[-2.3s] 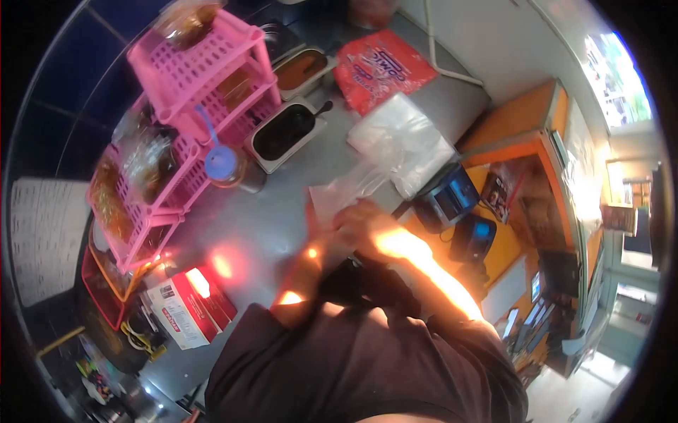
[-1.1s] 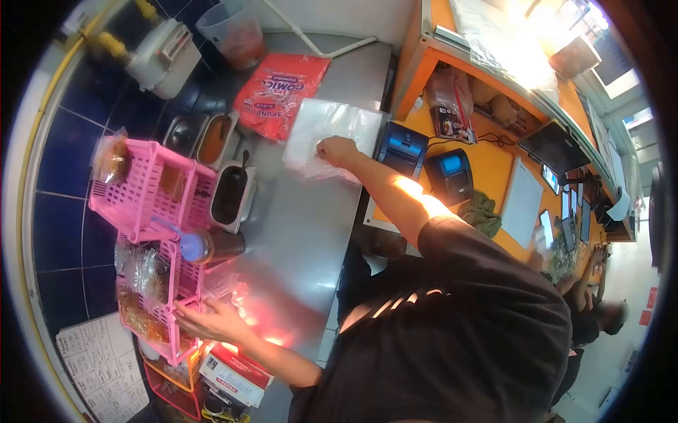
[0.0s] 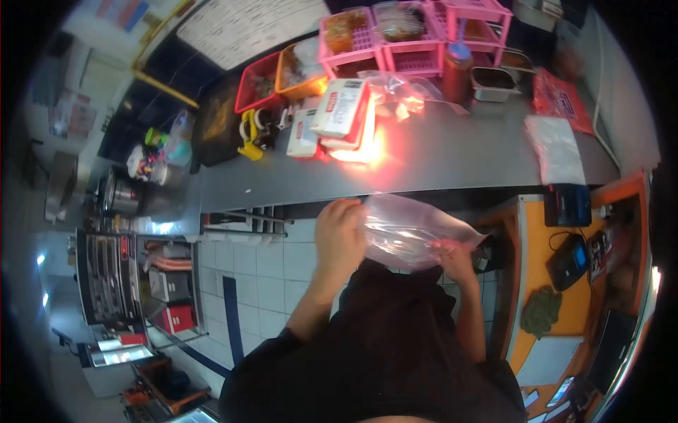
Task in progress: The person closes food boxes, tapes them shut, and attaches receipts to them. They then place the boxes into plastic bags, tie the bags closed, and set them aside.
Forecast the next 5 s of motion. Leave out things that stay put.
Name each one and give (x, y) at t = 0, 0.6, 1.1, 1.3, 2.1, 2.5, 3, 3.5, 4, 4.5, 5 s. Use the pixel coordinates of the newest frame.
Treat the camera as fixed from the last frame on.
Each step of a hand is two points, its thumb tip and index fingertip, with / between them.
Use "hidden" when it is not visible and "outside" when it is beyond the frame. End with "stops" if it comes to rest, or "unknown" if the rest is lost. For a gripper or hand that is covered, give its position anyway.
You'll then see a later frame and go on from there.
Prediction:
clear plastic bag: (413, 233) (300, 230) (329, 241) (338, 249) (303, 224) (270, 228) (250, 243) (284, 254) (222, 239) (239, 194) (294, 193)
red and white food box with receipt: (341, 109) (341, 109) (341, 109) (341, 109) (341, 109) (341, 109) (378, 111) (429, 146) stops
red and white food box: (350, 137) (350, 137) (350, 137) (350, 137) (350, 137) (350, 137) (350, 137) (339, 125) (285, 245) (265, 196) (307, 176)
left hand: (362, 216)/(366, 201) (266, 200)/(263, 203) (330, 211)/(337, 220) (352, 222)/(353, 226) (284, 225)/(273, 201) (255, 226)/(256, 215) (257, 224)/(247, 223) (268, 250)/(265, 255) (228, 233)/(232, 225) (233, 250)/(227, 241) (266, 250)/(264, 242)
right hand: (430, 248)/(425, 247) (316, 239)/(313, 234) (328, 217)/(327, 217) (353, 202)/(350, 202) (328, 226)/(322, 200) (322, 182)/(322, 165) (356, 104)/(382, 80) (311, 131)/(329, 98) (258, 242)/(247, 229) (249, 184)/(252, 178) (292, 166)/(299, 164)

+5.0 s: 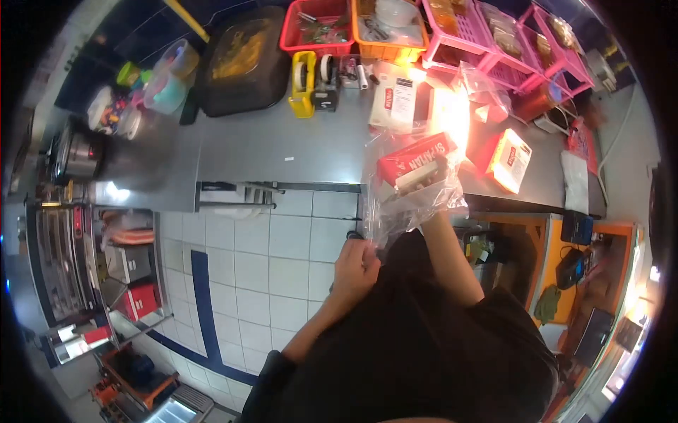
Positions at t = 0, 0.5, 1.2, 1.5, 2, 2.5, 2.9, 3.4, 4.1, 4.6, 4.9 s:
clear plastic bag: (413, 185) (406, 177) (359, 141) (337, 148) (331, 155) (358, 157) (359, 151) (338, 137) (349, 147) (360, 148) (362, 151)
red and white food box with receipt: (509, 161) (509, 161) (509, 161) (509, 161) (509, 161) (509, 161) (509, 162) (356, 193) (357, 147) (359, 144) (372, 146)
red and white food box: (417, 164) (395, 174) (363, 143) (350, 150) (339, 159) hidden hidden hidden hidden hidden hidden
red and white food box: (447, 114) (447, 114) (438, 118) (449, 132) (378, 165) (367, 154) (365, 148) (343, 132) hidden hidden hidden
left hand: (371, 257)/(370, 246) (403, 228)/(393, 220) (319, 136)/(310, 122) (300, 153)/(304, 147) (328, 197)/(335, 199) (328, 174)/(333, 176) (304, 181)/(309, 188) (303, 162)/(309, 164) (353, 195)/(319, 164) (358, 180)/(332, 168) (341, 185)/(339, 185)
right hand: (436, 156)/(425, 150) (410, 167)/(404, 162) (426, 109)/(457, 94) (444, 120)/(459, 106) (377, 148)/(409, 141) (473, 146)/(477, 156) (499, 149)/(525, 146) (338, 195)/(361, 152) (398, 118)/(410, 116) (401, 123)/(410, 97) (418, 112)/(408, 92)

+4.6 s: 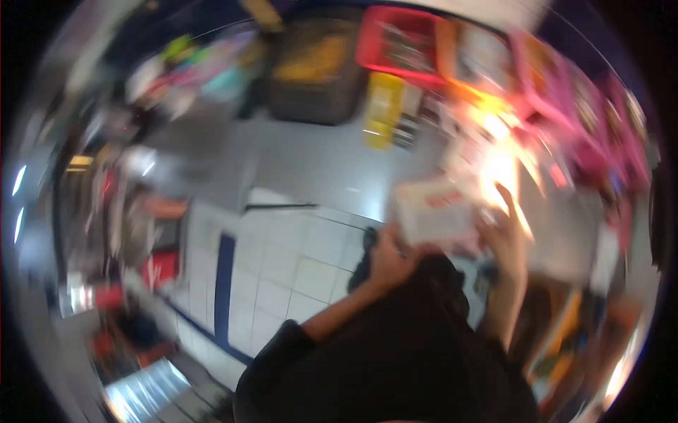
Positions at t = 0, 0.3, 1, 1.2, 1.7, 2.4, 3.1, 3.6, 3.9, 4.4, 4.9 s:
clear plastic bag: (434, 215) (443, 233) (435, 222) (438, 218) (471, 224) (494, 224) (530, 236) (574, 267) (555, 266) (500, 230) (507, 235)
red and white food box with receipt: (436, 214) (452, 227) (444, 216) (442, 211) (473, 217) (520, 237) (543, 245) (586, 278) (565, 284) (512, 234) (515, 240)
left hand: (426, 250)/(401, 226) (414, 263)/(410, 257) (414, 260)/(415, 258) (413, 261)/(410, 252) (419, 208)/(415, 187) (475, 218)/(478, 198) (538, 218)/(533, 209) (558, 182)/(560, 174) (563, 223)/(561, 205) (494, 185)/(488, 181) (526, 193)/(519, 187)
right hand: (487, 216)/(499, 184) (505, 210)/(501, 180) (437, 256)/(430, 230) (434, 251)/(429, 224) (526, 240)/(522, 236) (463, 247)/(471, 218) (473, 261)/(479, 223) (606, 285)/(604, 269) (600, 289)/(600, 269) (572, 279)/(574, 263) (531, 246)/(527, 231)

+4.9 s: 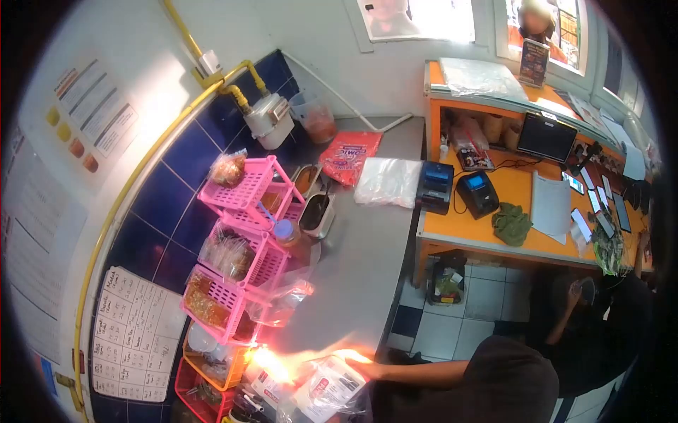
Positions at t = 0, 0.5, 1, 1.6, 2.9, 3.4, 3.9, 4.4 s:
clear plastic bag: (328, 391) (317, 400) (318, 388) (318, 387) (256, 419) stops
red and white food box with receipt: (329, 389) (329, 387) (329, 371) (332, 373) (316, 386) stops
clear disposable plastic gloves: hidden hidden hidden hidden (221, 356) (214, 408) outside outside
left hand: (291, 375)/(293, 369) (295, 395)/(294, 387) (300, 399)/(296, 387) (306, 389)/(306, 379) outside (203, 406)/(208, 399) outside outside/(237, 417)
right hand: (343, 360)/(332, 360) (339, 350)/(329, 356) (342, 326)/(331, 340) (331, 332)/(326, 346) (220, 365)/(223, 361) (216, 390)/(211, 392) (216, 355)/(217, 349) (234, 358)/(231, 353)

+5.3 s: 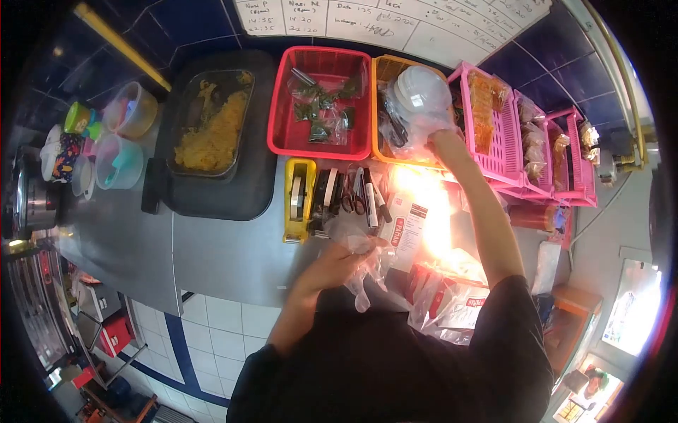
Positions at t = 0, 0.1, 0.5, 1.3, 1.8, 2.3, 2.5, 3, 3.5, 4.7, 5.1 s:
clear plastic bag: (447, 299) (447, 299) (447, 299) (447, 299) (447, 299) (447, 299) (487, 321) (481, 308) (435, 300) (485, 321) (473, 313)
clear disposable plastic gloves: (360, 259) (362, 260) (355, 226) (392, 221) (451, 255) (485, 339) (480, 320) (487, 320) (399, 312) hidden hidden
clear disposable plastic glove: (424, 133) (425, 134) (434, 135) (471, 210) (527, 268) (489, 338) (488, 319) (491, 318) hidden hidden hidden
left hand: (373, 244)/(384, 244) (370, 240)/(381, 239) (361, 208)/(373, 204) (424, 227)/(422, 196) (469, 267)/(470, 227) (498, 338)/(497, 324) (481, 312)/(490, 296) (498, 318)/(500, 301) (416, 325)/(406, 316) (495, 331)/(510, 323) (493, 321)/(494, 313)
right hand: (429, 149)/(430, 144) (429, 142)/(434, 139) (463, 130)/(469, 126) (490, 256)/(511, 237) (530, 311)/(552, 290) (487, 351)/(501, 337) (495, 341)/(519, 335) (506, 334)/(518, 323) (485, 358)/(500, 347) (519, 333)/(531, 316) (481, 349)/(507, 325)

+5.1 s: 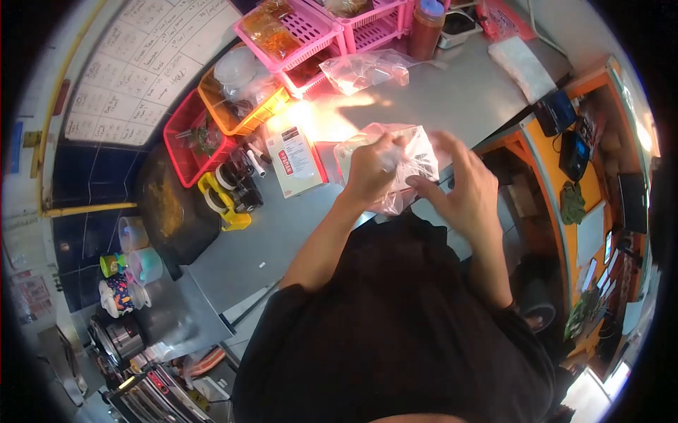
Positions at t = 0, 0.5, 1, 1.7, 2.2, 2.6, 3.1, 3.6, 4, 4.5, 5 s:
clear plastic bag: (392, 167) (381, 165) (388, 168) (420, 132) (412, 155) (374, 161) (375, 163) (384, 158) stops
red and white food box with receipt: (394, 161) (379, 165) (385, 164) (417, 112) (401, 154) (365, 156) (366, 157) (378, 149) (375, 145) (367, 146) (367, 146)
thin white cable tie: hidden hidden hidden hidden hidden hidden (248, 129) (352, 131) (361, 143) (381, 165) (383, 149)
left hand: (414, 157)/(410, 147) (402, 121)/(398, 125) (338, 206)/(325, 192) (377, 195)/(370, 158) (252, 135)/(250, 144) (254, 139)/(251, 146) (234, 134)/(236, 137) (342, 147)/(338, 149) (350, 150)/(350, 141) (376, 173)/(377, 170) (378, 152)/(376, 152)
right hand: (408, 198)/(424, 146) (368, 171)/(388, 131) (388, 159)/(383, 140) (412, 64)/(397, 45) (415, 147)/(398, 121) (372, 163)/(370, 134) (395, 155)/(386, 146) (396, 164)/(388, 155) (393, 167)/(383, 153) (391, 153)/(389, 152) (397, 143)/(388, 153)

